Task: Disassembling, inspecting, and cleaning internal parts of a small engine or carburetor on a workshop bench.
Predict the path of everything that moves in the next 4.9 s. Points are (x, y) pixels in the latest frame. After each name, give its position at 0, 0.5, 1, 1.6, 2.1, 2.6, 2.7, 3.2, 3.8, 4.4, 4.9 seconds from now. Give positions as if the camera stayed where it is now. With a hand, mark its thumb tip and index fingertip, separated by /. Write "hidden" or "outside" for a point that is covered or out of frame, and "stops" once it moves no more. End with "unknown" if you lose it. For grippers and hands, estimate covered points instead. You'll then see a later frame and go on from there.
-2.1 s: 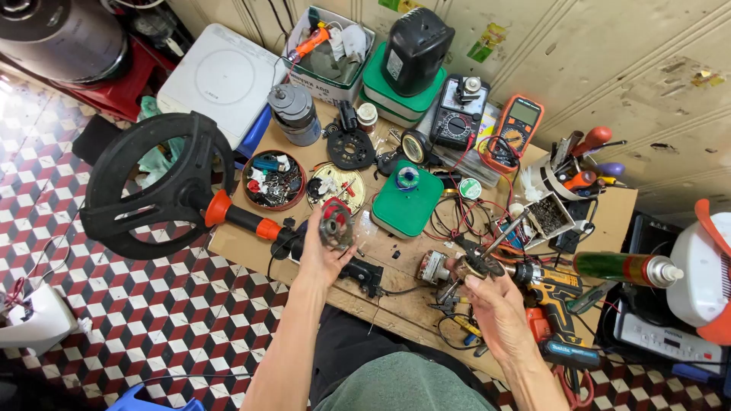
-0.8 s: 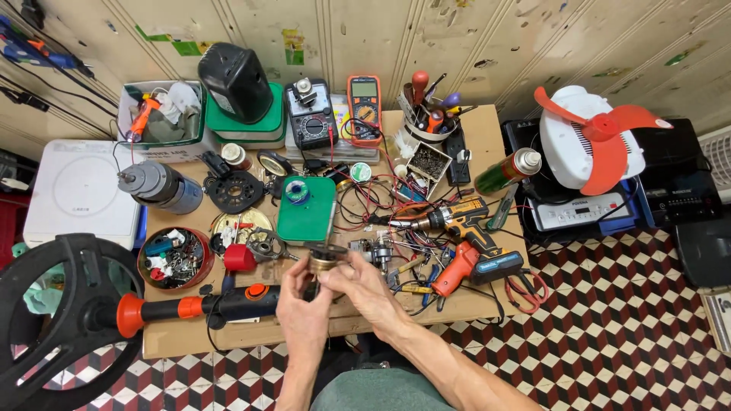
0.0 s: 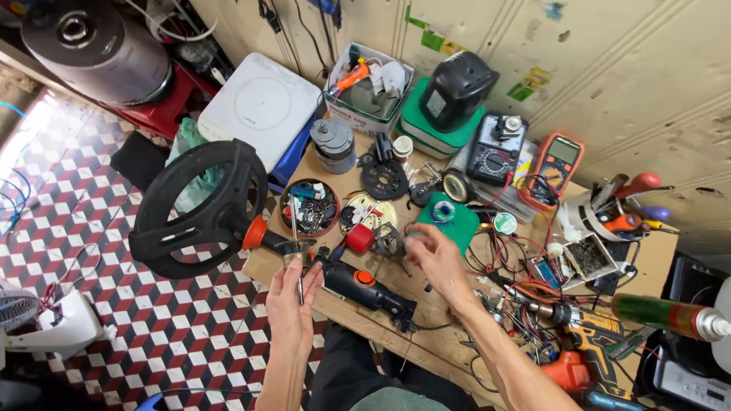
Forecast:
motor rotor with steel shaft and black fan: (297, 253) (279, 211) (298, 199) (399, 256) (467, 308) (491, 327) (491, 326) (497, 335) (509, 348) (534, 360) (517, 348)
crumpled white tissue: (360, 212) (374, 208) (390, 202) (421, 249) (471, 280) (493, 283) (492, 288) (494, 306) (502, 318) (514, 302) (502, 306)
left hand: (294, 264)/(296, 261) (279, 219)/(278, 212) (290, 207)/(298, 195) (387, 280)/(390, 244) (465, 341)/(453, 287) (491, 362)/(476, 304) (491, 358)/(478, 304) (466, 325)/(493, 332) (479, 330)/(507, 338) (536, 395)/(520, 334) (523, 378)/(508, 327)
right hand: (411, 242)/(412, 228) (360, 208)/(366, 202) (374, 192)/(382, 195) (433, 247)/(427, 240) (496, 312)/(489, 283) (530, 316)/(519, 302) (530, 316)/(517, 297) (538, 345)/(524, 318) (539, 365)/(533, 341) (543, 347)/(535, 332) (537, 352)/(527, 335)

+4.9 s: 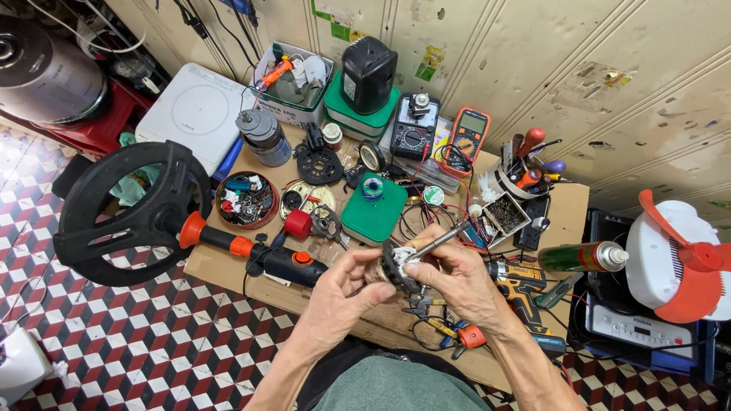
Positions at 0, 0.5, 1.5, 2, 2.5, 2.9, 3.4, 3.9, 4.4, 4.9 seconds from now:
crumpled white tissue: (404, 257) (400, 259) (408, 253) (411, 245) (419, 238) (423, 236) (413, 237) (408, 240) (411, 235) (403, 246)
left hand: (391, 290)/(386, 257) (369, 270)/(399, 276) (389, 282)/(386, 258) (397, 293)/(373, 247) (404, 289)/(382, 244) (407, 288)/(386, 241) (392, 276)/(380, 243) (367, 254)/(380, 250) (371, 261)/(387, 261) (387, 280)/(381, 250)
right hand: (410, 272)/(403, 261) (405, 270)/(399, 259) (413, 263)/(404, 256) (417, 257)/(409, 246) (429, 246)/(416, 236) (431, 246)/(419, 234) (422, 245)/(411, 239) (417, 245)/(408, 242) (421, 244)/(415, 240) (411, 250)/(404, 248)

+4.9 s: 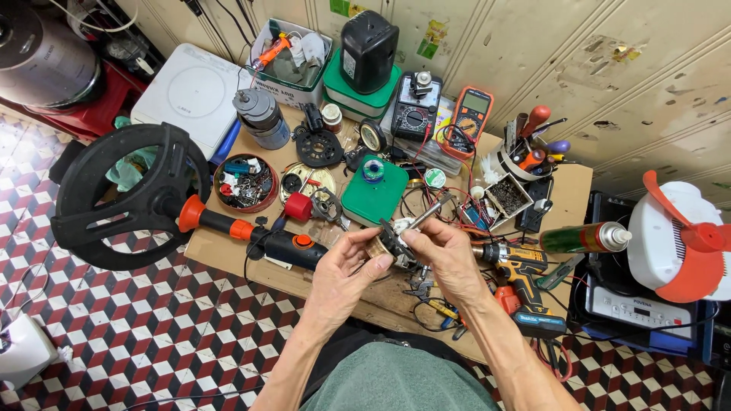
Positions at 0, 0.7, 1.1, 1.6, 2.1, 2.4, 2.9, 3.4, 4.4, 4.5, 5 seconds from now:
motor rotor with steel shaft and black fan: (388, 244) (391, 252) (395, 264) (395, 246) (397, 257) (379, 243) (359, 224) (351, 225) (390, 251) (392, 256) (368, 253)
crumpled white tissue: (403, 228) (403, 241) (406, 254) (413, 233) (411, 233) (430, 223) (398, 245) (374, 255) (402, 299) (406, 302) hidden
left hand: (387, 262)/(380, 232) (379, 269)/(378, 241) (366, 258)/(392, 253) (396, 272)/(388, 236) (390, 283)/(387, 238) (374, 264)/(370, 227) (347, 233)/(366, 227) (349, 236)/(351, 225) (388, 280)/(391, 240) (388, 286)/(395, 240) (392, 283)/(381, 234)
right hand: (411, 232)/(404, 231) (408, 251)/(399, 239) (410, 269)/(404, 253) (409, 249)/(406, 239) (418, 242)/(409, 237) (436, 228)/(428, 221) (400, 246)/(399, 236) (388, 253)/(379, 252) (406, 282)/(395, 252) (414, 289)/(399, 259) (400, 279)/(405, 261)

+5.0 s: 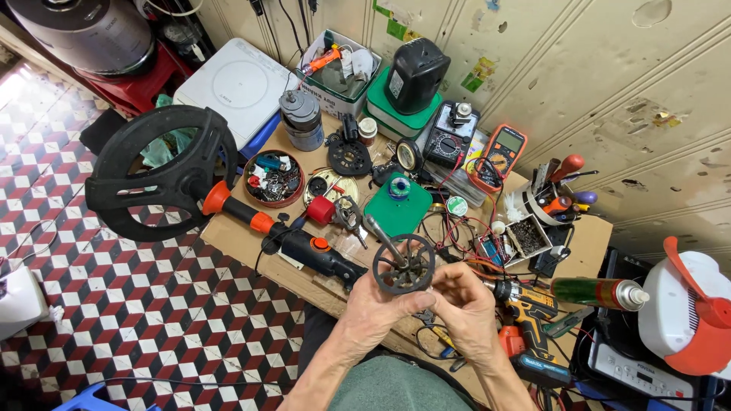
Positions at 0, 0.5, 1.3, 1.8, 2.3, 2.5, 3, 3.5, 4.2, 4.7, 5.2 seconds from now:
motor rotor with steel shaft and black fan: (404, 266) (409, 272) (419, 275) (417, 274) (416, 273) (405, 269) (417, 280) (414, 277) (419, 279) (362, 284) (288, 254)
crumpled white tissue: hidden hidden (463, 260) (432, 274) (437, 277) (489, 271) (447, 277) (437, 267) (435, 264) (394, 290) (322, 246)
left hand: (427, 298)/(417, 250) (424, 301)/(414, 253) (420, 296)/(414, 253) (416, 298)/(412, 254) (412, 298)/(412, 254) (399, 294)/(401, 252) (407, 303)/(417, 258) (412, 300)/(415, 252) (420, 303)/(418, 263) (352, 304)/(357, 268) (277, 245)/(298, 252)
right hand: (426, 297)/(432, 281) (421, 289)/(424, 276) (470, 266)/(468, 252) (439, 284)/(430, 272) (443, 280)/(438, 271) (479, 281)/(480, 261) (459, 296)/(449, 273) (451, 297)/(438, 274) (445, 299)/(437, 282) (397, 288)/(398, 283) (299, 270)/(292, 254)

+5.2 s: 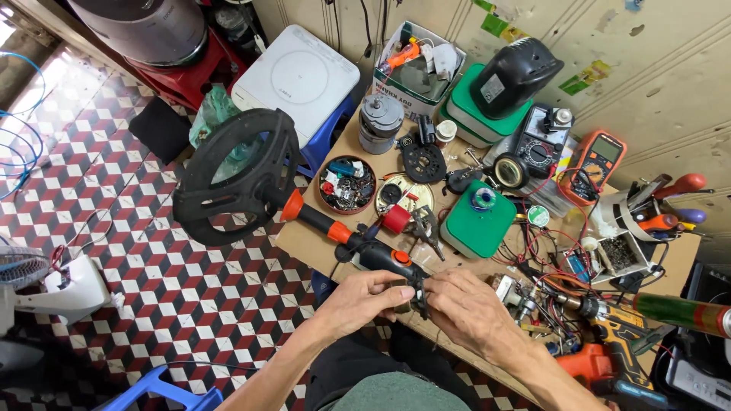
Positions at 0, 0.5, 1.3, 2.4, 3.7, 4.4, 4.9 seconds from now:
motor rotor with steel shaft and black fan: (412, 295) (349, 246) (278, 202) (334, 168) (344, 143) (331, 155) (326, 153)
crumpled white tissue: (449, 287) (373, 241) hidden (350, 162) (351, 169) (355, 146) (376, 158)
left hand: (408, 290)/(415, 288) (344, 238)/(350, 248) (262, 202)/(288, 203) (318, 155)/(344, 165) (331, 155)/(352, 148) (314, 165)/(336, 152) (312, 163)/(336, 151)
right hand: (430, 316)/(430, 303) (382, 255)/(381, 243) (345, 191)/(344, 181) (354, 171)/(356, 168) (358, 173)/(366, 167) (357, 163)/(355, 155) (378, 165)/(385, 153)

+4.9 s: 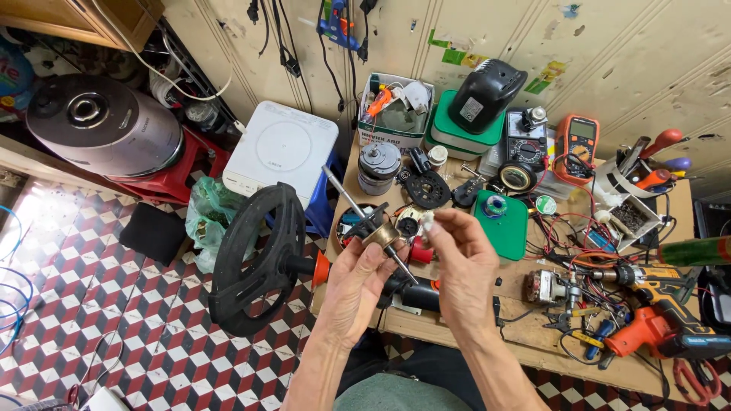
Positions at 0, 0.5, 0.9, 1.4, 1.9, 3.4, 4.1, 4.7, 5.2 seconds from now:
motor rotor with steel shaft and black fan: (380, 232) (380, 231) (394, 234) (404, 236) (407, 238) (413, 248) (398, 252) (333, 310) (450, 263)
crumpled white tissue: (426, 223) (398, 222) (411, 231) (429, 234) (427, 233) (442, 250) (422, 253) hidden hidden
left hand: (374, 247)/(386, 226) (374, 250)/(390, 226) (379, 247)/(383, 235) (393, 241)/(398, 237) (395, 244)/(401, 235) (401, 246)/(413, 248) (389, 254)/(398, 251) (321, 312)/(338, 310) (445, 269)/(451, 262)
right hand: (431, 229)/(432, 215) (412, 236)/(407, 220) (416, 246)/(413, 236) (439, 238)/(435, 232) (418, 248)/(414, 241) (432, 259)/(422, 253) (409, 268)/(401, 264) (421, 231)/(428, 220) (566, 331)/(562, 328)

